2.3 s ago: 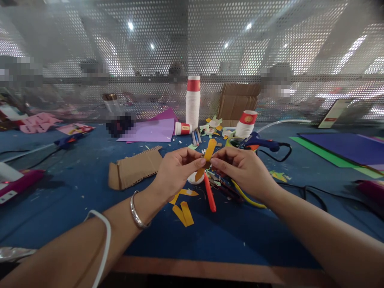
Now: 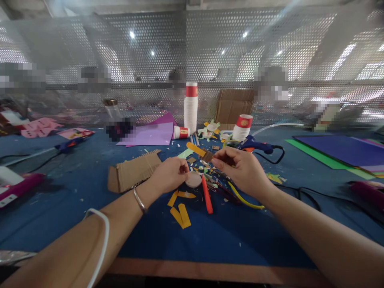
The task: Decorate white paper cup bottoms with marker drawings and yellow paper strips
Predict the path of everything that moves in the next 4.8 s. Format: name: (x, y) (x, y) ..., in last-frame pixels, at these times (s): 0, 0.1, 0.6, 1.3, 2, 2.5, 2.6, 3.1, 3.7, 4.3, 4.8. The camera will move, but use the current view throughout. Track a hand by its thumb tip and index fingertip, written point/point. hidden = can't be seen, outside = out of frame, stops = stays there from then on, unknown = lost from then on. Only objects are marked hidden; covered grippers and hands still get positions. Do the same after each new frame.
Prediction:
yellow paper strip with cardboard tab: (205, 154) (206, 154) (215, 141) (199, 164) (197, 167) (195, 163) (195, 163) (195, 163) (196, 165) (174, 141) (160, 135)
white paper cup bottom: (193, 179) (192, 177) (197, 153) (194, 168) (199, 167) (198, 162) (199, 162) (200, 163) (202, 164) (173, 141) (159, 135)
left hand: (189, 174)/(189, 176) (188, 169)/(188, 172) (198, 157)/(193, 159) (182, 140)/(196, 156) (204, 167)/(201, 158) (201, 168)/(196, 151) (202, 167)/(195, 149) (204, 169)/(197, 152) (205, 179)/(203, 154) (182, 145)/(174, 138) (168, 136)/(160, 133)
right hand: (212, 160)/(213, 164) (213, 159)/(214, 163) (222, 149)/(223, 153) (206, 166)/(209, 170) (202, 171)/(212, 170) (204, 167)/(211, 169) (204, 166)/(212, 170) (205, 166)/(210, 169) (206, 165)/(212, 171) (205, 171)/(208, 176) (187, 177)/(185, 176)

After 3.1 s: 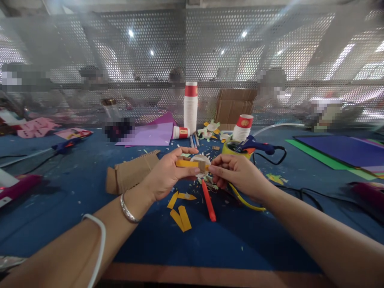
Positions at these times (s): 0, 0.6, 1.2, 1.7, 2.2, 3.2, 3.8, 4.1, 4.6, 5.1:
yellow paper strip with cardboard tab: (196, 165) (197, 167) (174, 141) (159, 136) (166, 138) (181, 154) (196, 167) (196, 167) (193, 161) (191, 162)
white paper cup bottom: (200, 164) (202, 165) (173, 142) (159, 136) (165, 139) (181, 151) hidden hidden hidden hidden
white paper cup bottom: (181, 169) (181, 169) (181, 169) (178, 171) (185, 173) (201, 158) (198, 162) (200, 162) (203, 162) (199, 166)
left hand: (204, 170)/(197, 153) (206, 181)/(204, 155) (182, 146)/(174, 139) (168, 136)/(160, 134) (175, 140)/(168, 137) (189, 161)/(182, 148) (205, 178)/(197, 160) (205, 179)/(199, 161) (202, 166)/(201, 158) (201, 168)/(197, 154)
right hand: (206, 167)/(211, 171) (207, 167)/(213, 172) (205, 173)/(208, 177) (187, 179)/(185, 177) (189, 164)/(196, 173) (197, 166)/(198, 153) (197, 171)/(192, 156) (198, 171)/(194, 156) (199, 170)/(195, 157) (200, 172)/(197, 160)

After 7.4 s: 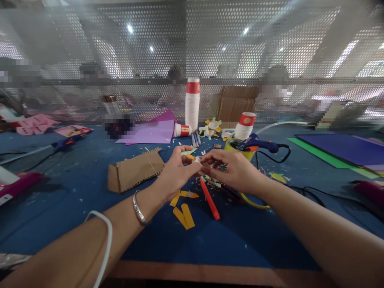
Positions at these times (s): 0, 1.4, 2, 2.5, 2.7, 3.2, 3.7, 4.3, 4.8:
left hand: (203, 163)/(193, 150) (201, 166)/(188, 151) (199, 167)/(186, 151) (201, 159)/(192, 151) (200, 157)/(191, 149) (200, 156)/(192, 149) (206, 163)/(197, 146) (203, 165)/(196, 151) (200, 164)/(184, 144)

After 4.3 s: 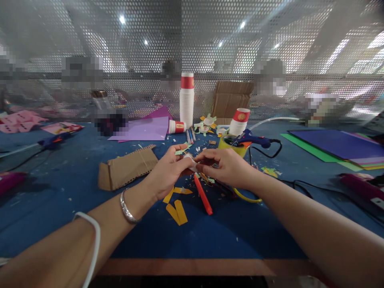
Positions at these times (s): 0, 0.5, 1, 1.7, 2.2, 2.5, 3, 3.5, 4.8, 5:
yellow paper strip with cardboard tab: hidden hidden hidden hidden hidden (191, 160) (190, 158) (190, 160) (187, 154) (187, 153)
left hand: (196, 162)/(189, 147) (193, 161)/(178, 141) (193, 159)/(178, 139) (192, 162)/(188, 146) (200, 158)/(201, 156) (198, 162)/(201, 157) (199, 164)/(201, 160) (196, 163)/(194, 165) stops
right hand: (198, 167)/(192, 166) (195, 166)/(190, 166) (194, 166)/(196, 169) (198, 164)/(195, 166) (200, 166)/(197, 169) (198, 168)/(198, 171) (197, 170)/(196, 172) (197, 169)/(199, 172) (194, 169)/(196, 169) (194, 169)/(194, 168)

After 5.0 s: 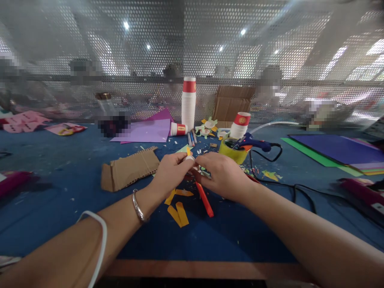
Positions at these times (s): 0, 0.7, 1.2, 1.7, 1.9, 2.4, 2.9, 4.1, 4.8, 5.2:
yellow paper strip with cardboard tab: (190, 155) (188, 149) (190, 149) (186, 149) (185, 149) (184, 151) (184, 152) (193, 165) (188, 150) (184, 148)
white paper cup bottom: (190, 160) (192, 156) (193, 155) (191, 154) (190, 156) (190, 158) (191, 159) (191, 159) (193, 160) (194, 153)
left hand: (194, 163)/(196, 169) (197, 161)/(185, 138) (199, 161)/(186, 137) (195, 158)/(184, 141) (194, 159)/(184, 142) (195, 163)/(184, 143) (192, 160)/(183, 144) (198, 164)/(188, 148) (193, 154)/(188, 150) (199, 159)/(192, 150)
right hand: (196, 171)/(196, 170) (203, 168)/(199, 162) (203, 166)/(200, 162) (199, 165)/(195, 162) (199, 163)/(196, 166) (201, 164)/(197, 170) (200, 164)/(198, 172) (198, 166)/(199, 173) (201, 163)/(197, 170) (205, 156)/(201, 146)

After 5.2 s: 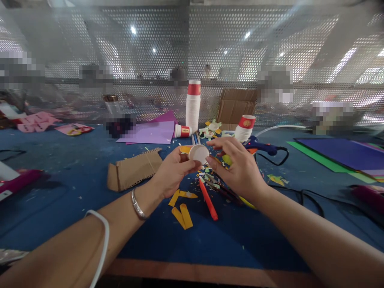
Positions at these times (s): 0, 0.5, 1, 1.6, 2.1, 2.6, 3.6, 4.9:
yellow paper strip with cardboard tab: (189, 150) (198, 151) (207, 153) (195, 152) (194, 154) (195, 151) (190, 154) (198, 158)
white paper cup bottom: (199, 154) (200, 156) (198, 155) (195, 152) (197, 154) (196, 151) (191, 153) (197, 157)
left hand: (204, 161)/(196, 152) (202, 161)/(200, 155) (199, 154)/(196, 150) (198, 154)/(194, 147) (200, 154)/(181, 134) (199, 155)/(192, 151) (194, 154)/(193, 151) (204, 159)/(201, 158)
right hand: (210, 158)/(206, 148) (208, 161)/(204, 154) (211, 154)/(208, 152) (212, 152)/(210, 157) (210, 155)/(205, 156) (209, 155)/(206, 156) (218, 147)/(216, 150) (204, 156)/(211, 168)

